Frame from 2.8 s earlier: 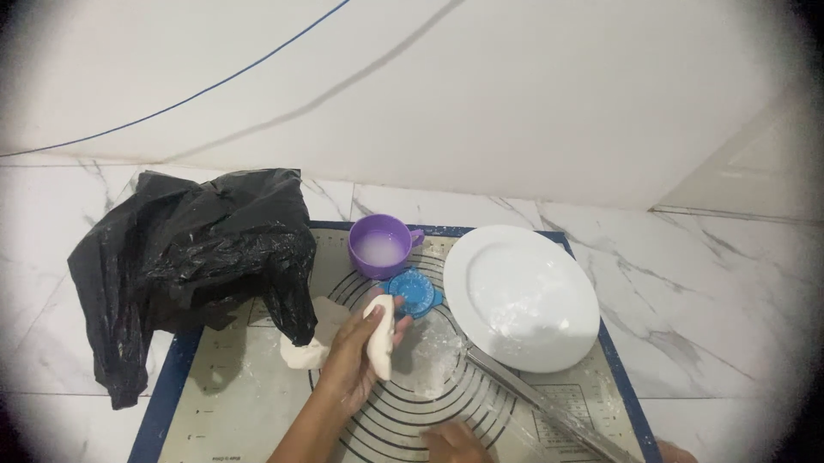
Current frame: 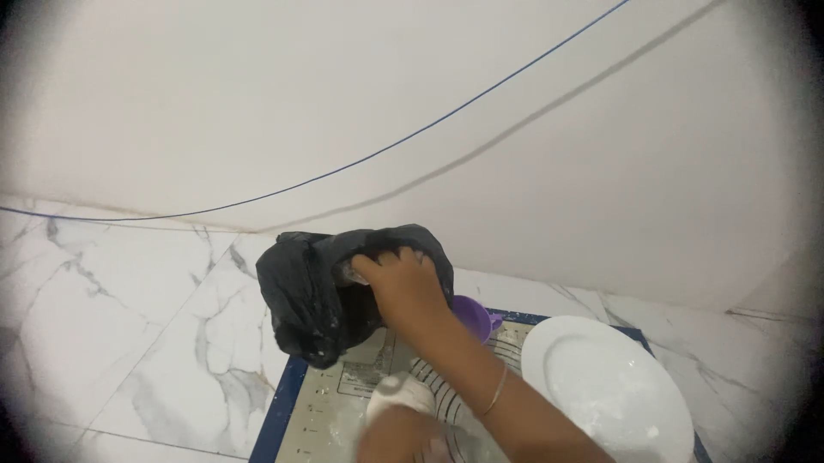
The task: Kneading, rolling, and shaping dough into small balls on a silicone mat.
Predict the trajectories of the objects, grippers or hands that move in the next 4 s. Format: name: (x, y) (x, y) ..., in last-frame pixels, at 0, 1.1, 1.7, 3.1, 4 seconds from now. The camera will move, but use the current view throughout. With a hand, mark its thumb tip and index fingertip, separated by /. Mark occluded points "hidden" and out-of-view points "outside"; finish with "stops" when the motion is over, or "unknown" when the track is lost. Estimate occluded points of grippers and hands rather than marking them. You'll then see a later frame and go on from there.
clear flour bag with pink label: (353, 271) (465, 200) (588, 316) (582, 335) (544, 330)
black plastic bag: (328, 289) (300, 315) stops
right hand: (381, 282)/(359, 270) (551, 68)/(589, 65) (778, 329)/(717, 319) (583, 405)/(583, 377) (601, 399)/(573, 389)

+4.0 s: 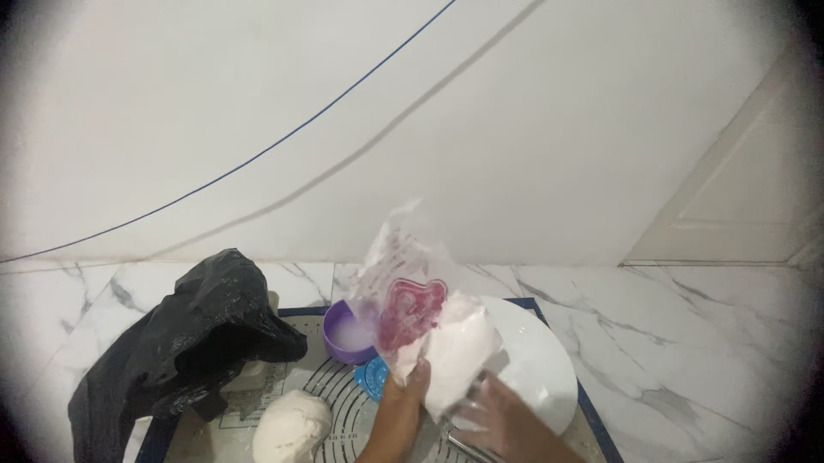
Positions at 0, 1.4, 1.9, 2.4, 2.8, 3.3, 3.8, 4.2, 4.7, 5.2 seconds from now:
clear flour bag with pink label: (422, 315) (641, 339) (660, 319) (420, 376) (404, 345) (420, 350) (407, 339) (399, 337) (393, 332) (399, 336)
left hand: (424, 363)/(427, 344) (385, 342)/(411, 340) (396, 349)/(419, 347) (494, 445)/(466, 376) (427, 374)/(406, 341) (401, 353)/(410, 352) (386, 345)/(391, 335) (380, 341)/(380, 331) (371, 338)/(379, 335) (373, 344)/(386, 342)
right hand: (483, 372)/(465, 366) (692, 346)/(710, 328) (681, 395)/(736, 345) (479, 377)/(463, 362) (428, 372)/(399, 384) (468, 417)/(482, 372) (447, 359)/(457, 317) (494, 400)/(515, 359) (449, 404)/(453, 357) (438, 363)/(456, 319)

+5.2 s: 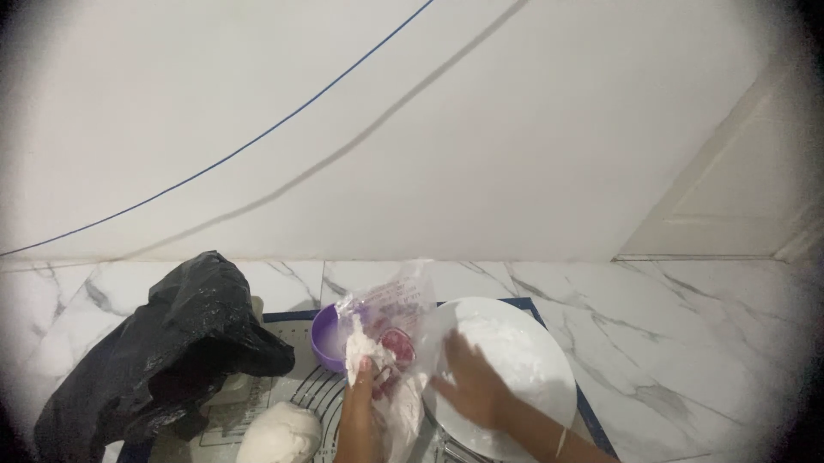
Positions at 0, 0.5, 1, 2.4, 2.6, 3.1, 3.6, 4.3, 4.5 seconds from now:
clear flour bag with pink label: (390, 350) (380, 350) (360, 346) outside outside outside outside (399, 328) (347, 332)
left hand: (362, 361)/(376, 356) (351, 359)/(368, 350) (335, 369)/(341, 345) outside outside outside outside (391, 400)/(400, 378) (349, 398)/(356, 432)
right hand: (431, 375)/(449, 327) (498, 432)/(522, 381) (438, 411)/(437, 361) (462, 420)/(453, 385) (484, 404)/(496, 368) (479, 415)/(479, 393) (492, 389)/(493, 383) (501, 353)/(493, 378) (489, 358)/(490, 383)

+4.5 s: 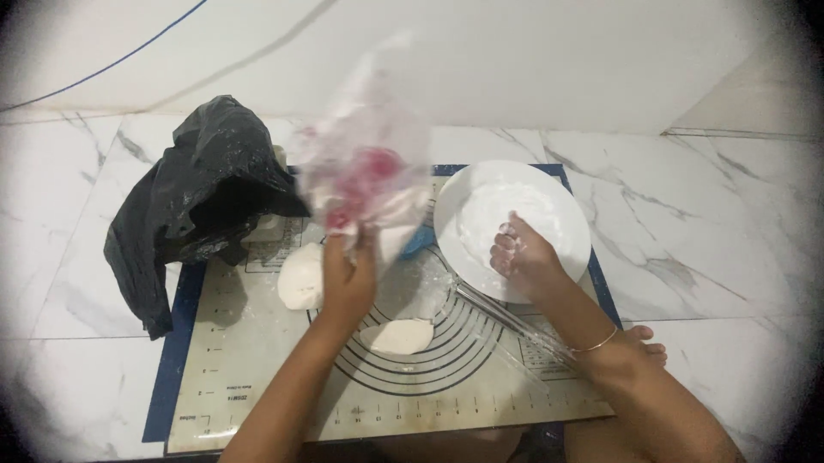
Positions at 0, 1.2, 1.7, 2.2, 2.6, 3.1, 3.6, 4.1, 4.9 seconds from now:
clear flour bag with pink label: (367, 167) (291, 188) (200, 237) (92, 366) (147, 300) (122, 315) (116, 319) (162, 305) (145, 303)
small piece of dough: (399, 337) (399, 337) (399, 337) (371, 344) (375, 344) (369, 318) (375, 319) (380, 320) (391, 298)
left hand: (370, 227)/(376, 258) (315, 239)/(323, 260) (265, 295)/(280, 306) (147, 399)/(120, 380) (191, 355)/(183, 335) (181, 358)/(169, 346) (177, 361)/(162, 345) (176, 357)/(172, 340) (159, 353)/(131, 338)
right hand: (509, 211)/(506, 233) (409, 223)/(421, 234) (389, 339)/(379, 304) (361, 356)/(382, 334) (366, 354)/(382, 329) (358, 327)/(370, 314) (359, 338)/(363, 302) (385, 332)/(377, 315) (384, 341)/(383, 331)

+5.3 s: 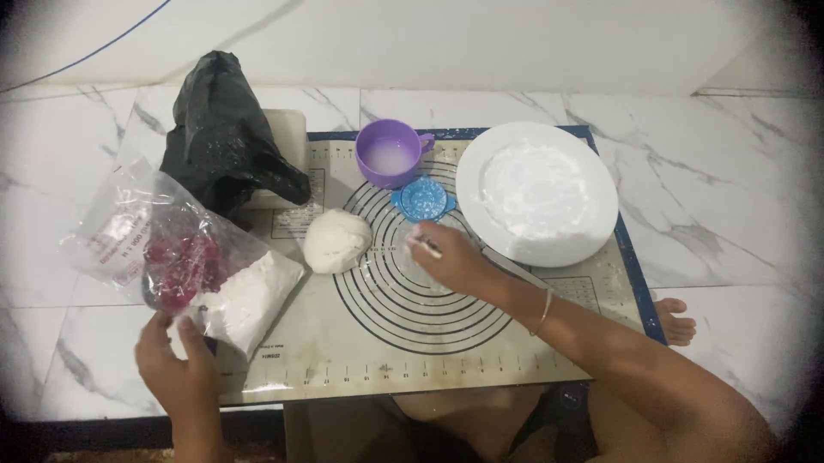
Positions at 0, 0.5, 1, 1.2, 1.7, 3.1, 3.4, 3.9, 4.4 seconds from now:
clear flour bag with pink label: (183, 255) (203, 252) (215, 243) stops
small piece of dough: (422, 247) (432, 272) (437, 267) (438, 266) (440, 259) (409, 235) (407, 241) (403, 240) (413, 228)
left hand: (184, 323)/(176, 317) (70, 247)/(143, 240) (125, 237)/(155, 230) (145, 239)/(138, 237) (348, 208)/(356, 191) (376, 204)/(417, 192) (383, 198)/(410, 220) (395, 203)/(405, 236) (389, 206)/(418, 206)
right hand: (409, 248)/(406, 253) (420, 242)/(413, 250) (425, 236)/(406, 247) (425, 233)/(408, 243) (422, 219)/(423, 251) (409, 203)/(400, 192) (436, 179)/(417, 169) (458, 173)/(436, 177) (474, 165)/(447, 178)

